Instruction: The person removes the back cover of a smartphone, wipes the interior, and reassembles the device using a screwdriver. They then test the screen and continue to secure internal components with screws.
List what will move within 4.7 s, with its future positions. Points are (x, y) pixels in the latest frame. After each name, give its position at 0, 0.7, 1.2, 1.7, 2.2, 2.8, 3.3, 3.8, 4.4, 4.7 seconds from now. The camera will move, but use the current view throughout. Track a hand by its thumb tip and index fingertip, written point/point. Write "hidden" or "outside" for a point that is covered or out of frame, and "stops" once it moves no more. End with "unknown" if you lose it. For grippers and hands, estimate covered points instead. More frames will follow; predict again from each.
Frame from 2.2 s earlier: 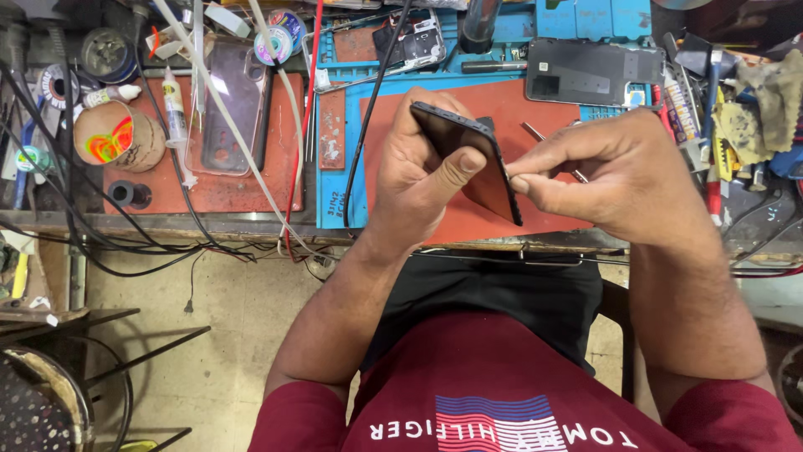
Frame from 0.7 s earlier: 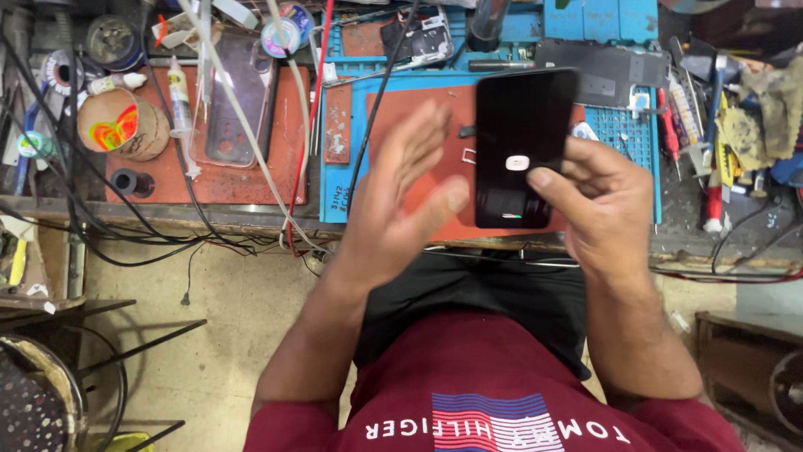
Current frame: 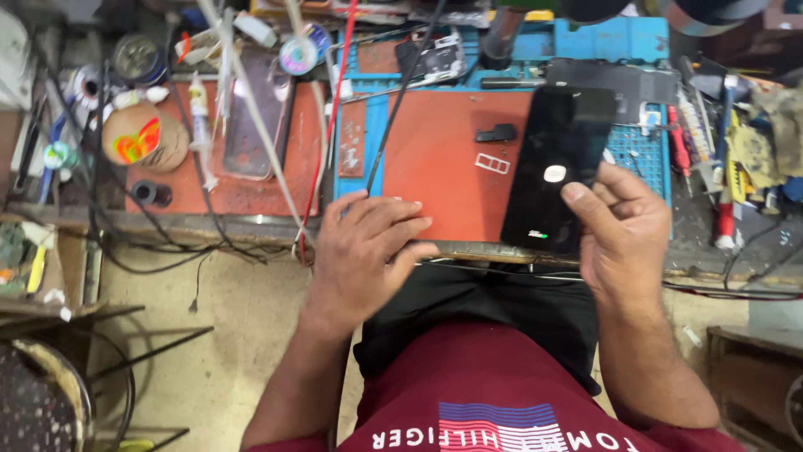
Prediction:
black smartphone: (557, 169) (526, 181) (514, 177) (517, 180) (515, 178) (495, 167) (496, 164) (494, 159) (493, 162) (489, 164)
stained yellowish rag: (750, 157) (750, 157) (750, 157) (764, 151) (606, 225) (571, 232) (651, 193) (748, 136) stops
left hand: (430, 248)/(424, 221) (514, 189)/(518, 156) (496, 176)/(495, 148) (512, 196)/(502, 150) (515, 191)/(498, 153) (496, 178)/(471, 144) stops
right hand: (568, 192)/(578, 165) (557, 201)/(550, 173) (749, 189)/(754, 182) (753, 163)/(759, 166) (627, 232)/(634, 224) (562, 257)/(569, 249) (680, 213)/(688, 208) (510, 248)/(564, 197) (519, 239)/(553, 204) (548, 215)/(551, 201)

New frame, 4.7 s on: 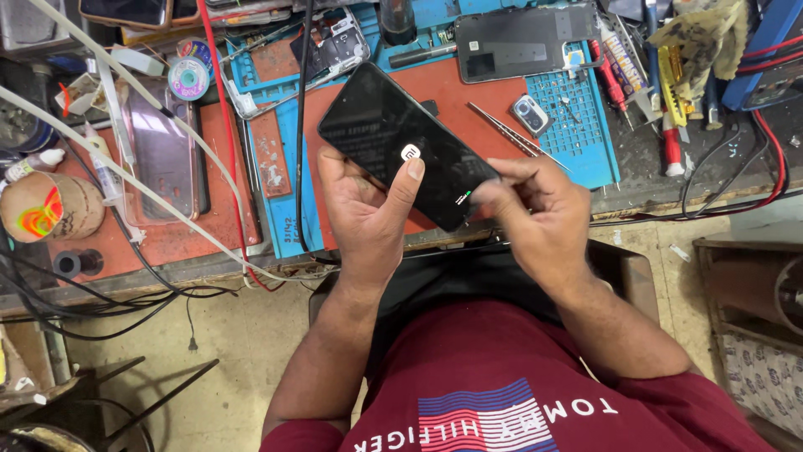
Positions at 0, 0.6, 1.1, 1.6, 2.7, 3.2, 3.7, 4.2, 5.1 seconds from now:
black smartphone: (409, 147) (437, 175) (406, 199) (403, 214) (401, 227) (427, 243) (433, 202) (443, 201) (423, 199)
silver phone midframe: (306, 56) (306, 56) (306, 56) (306, 56) (380, 106) (440, 235) (444, 195) (445, 198) (424, 199)
left hand: (417, 164)/(373, 134) (427, 177)/(409, 153) (409, 220)/(412, 169) (388, 222)/(395, 173) (360, 230)/(396, 177) (388, 219)/(425, 190) (419, 211)/(410, 176) (418, 227)/(414, 181) (406, 239)/(397, 186)
right hand: (491, 183)/(491, 166) (479, 200)/(479, 177) (425, 251)/(428, 231) (352, 96)/(338, 80) (446, 111)/(412, 107) (507, 233)/(466, 241) (464, 294)/(516, 192) (477, 264)/(524, 185) (463, 272)/(507, 186)

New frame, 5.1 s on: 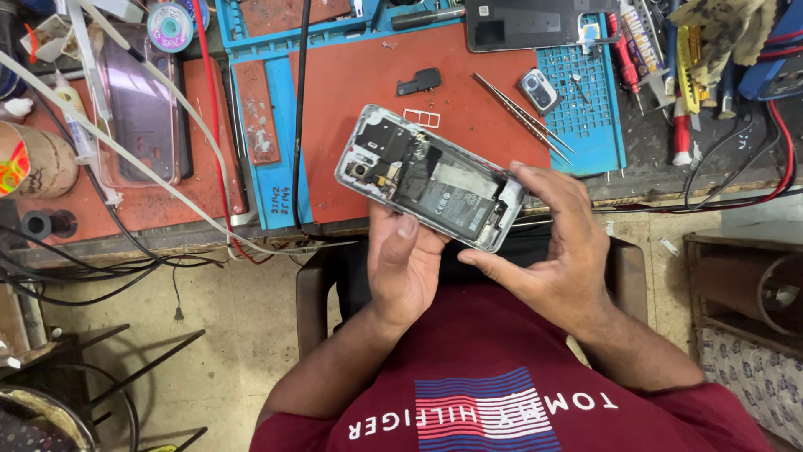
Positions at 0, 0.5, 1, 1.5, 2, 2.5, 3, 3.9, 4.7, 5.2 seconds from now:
black smartphone: (430, 178) (388, 200) (327, 250) (343, 219) (390, 141) (403, 131) (393, 129) (389, 153) (366, 126) (447, 208)
silver phone midframe: (430, 178) (366, 102) (378, 169) (328, 144) stops
small black speaker module: (419, 82) (419, 82) (419, 82) (418, 79) (423, 68) (429, 56) (434, 44) (436, 66) (458, 49) (443, 55)
left hand: (410, 221)/(403, 162) (364, 237)/(351, 171) (311, 280)/(277, 213) (343, 225)/(321, 168) (384, 126)/(408, 101) (395, 115)/(421, 90) (375, 111)/(401, 80) (376, 149)/(391, 108) (275, 190)/(335, 120) (436, 215)/(396, 110)
right hand: (466, 258)/(522, 170) (436, 169)/(470, 69) (447, 217)/(480, 154) (439, 68)/(411, 48) (451, 64)/(431, 42) (443, 48)/(426, 34) (456, 34)/(450, 24) (450, 62)/(440, 43) (463, 106)/(470, 51) (466, 77)/(454, 51)

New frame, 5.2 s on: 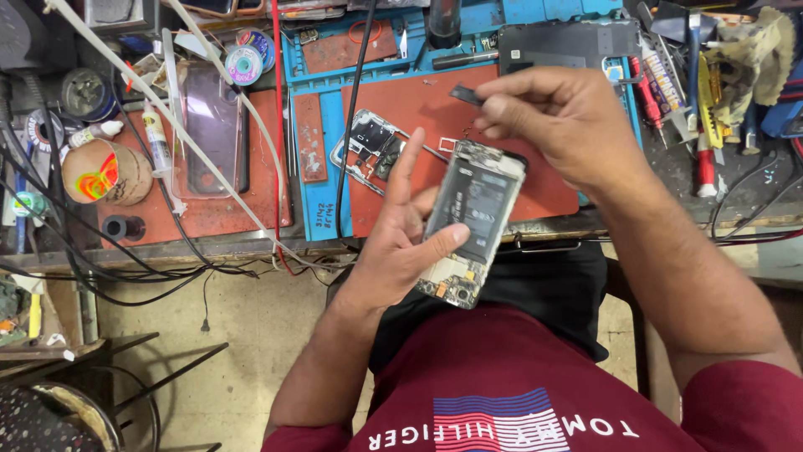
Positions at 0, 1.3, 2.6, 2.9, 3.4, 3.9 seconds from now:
black smartphone: (469, 223) (447, 196) (472, 253) (472, 255) (471, 253) (468, 235)
small black speaker module: (468, 95) (458, 172) (479, 190) (475, 194) (477, 196) (468, 182)
left hand: (460, 228)/(427, 138) (434, 194)/(438, 193) (451, 226)/(446, 184) (459, 228)/(447, 184) (457, 227)/(446, 186) (447, 227)/(431, 175)
right hand: (489, 113)/(479, 92) (494, 181)/(487, 158) (494, 206)/(486, 191) (498, 206)/(491, 190) (492, 212)/(487, 181) (467, 238)/(506, 186)

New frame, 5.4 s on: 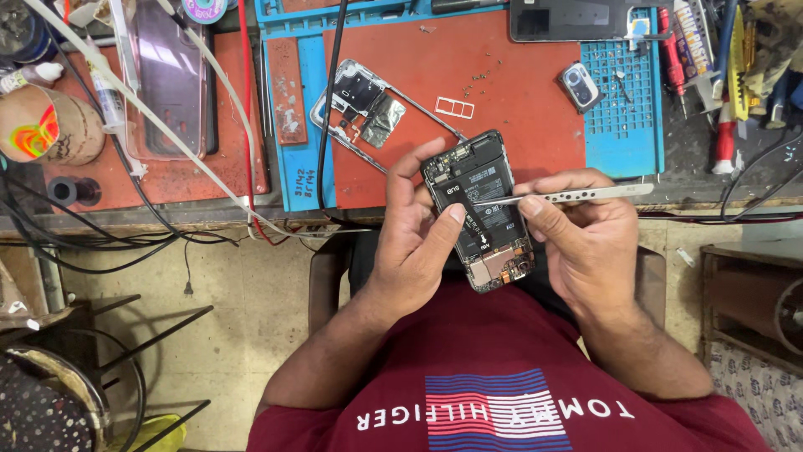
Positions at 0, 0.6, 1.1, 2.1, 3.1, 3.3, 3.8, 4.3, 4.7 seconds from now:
black smartphone: (478, 211) (478, 212) (479, 216) (478, 221) (479, 237) (479, 235) (481, 237) stops
small black speaker module: (481, 149) (481, 153) (484, 157) (486, 162) (496, 177) (496, 175) (498, 177) (501, 178) (506, 182)
metal tweezers: (565, 196) (558, 198) (563, 193) (654, 192) (536, 189) (526, 191) (536, 179) (564, 171) (569, 160)
left hand: (458, 211)/(436, 141) (456, 212)/(437, 145) (459, 214)/(442, 147) (463, 208)/(448, 148) (475, 220)/(460, 155) (475, 220)/(460, 155) (478, 222)/(465, 161) (471, 196)/(468, 170) (455, 201)/(487, 175)
right hand: (531, 205)/(544, 187) (535, 204)/(552, 188) (538, 199)/(555, 185) (611, 187)/(609, 172) (519, 188)/(520, 170) (509, 188)/(509, 172) (504, 183)/(508, 148) (523, 192)/(522, 154) (524, 188)/(527, 179)

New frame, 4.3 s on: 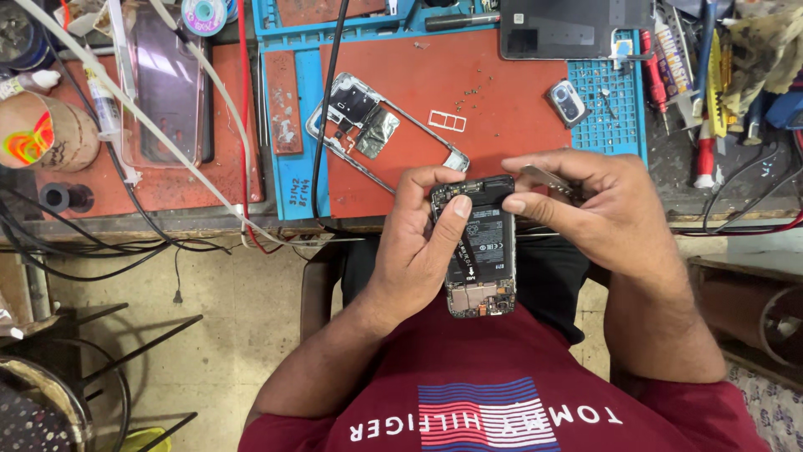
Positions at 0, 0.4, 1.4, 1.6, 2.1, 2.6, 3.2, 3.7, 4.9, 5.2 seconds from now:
black smartphone: (477, 246) (480, 247) (473, 251) (475, 252) (420, 314) (313, 274) (416, 134) (440, 141) (495, 264) (497, 297)
silver phone midframe: (385, 138) (385, 138) (385, 138) (385, 138) (385, 138) (376, 144) (565, 87) (445, 134) (497, 261) (499, 293)
small black speaker module: (493, 190) (498, 193) (491, 197) (492, 200) (415, 265) (239, 306) (436, 214) (482, 203) hidden hidden
metal tweezers: (552, 182) (557, 172) (541, 174) (544, 176) (639, 86) stops
left hand: (465, 206)/(461, 181) (450, 211)/(480, 186) (470, 210)/(475, 195) (472, 211)/(475, 200) (397, 279)/(397, 270) (246, 324)/(247, 285) (455, 210)/(416, 142) (420, 208)/(425, 133) (470, 310)/(486, 248) (474, 332)/(499, 282)
right hand: (515, 202)/(513, 167) (515, 199)/(518, 191) (505, 199)/(510, 193) (501, 203)/(507, 197) (629, 101)/(636, 75) (411, 216)/(449, 126) (569, 178)/(661, 118) (461, 218)/(530, 163) (530, 216)/(515, 189) (534, 268)/(524, 244)

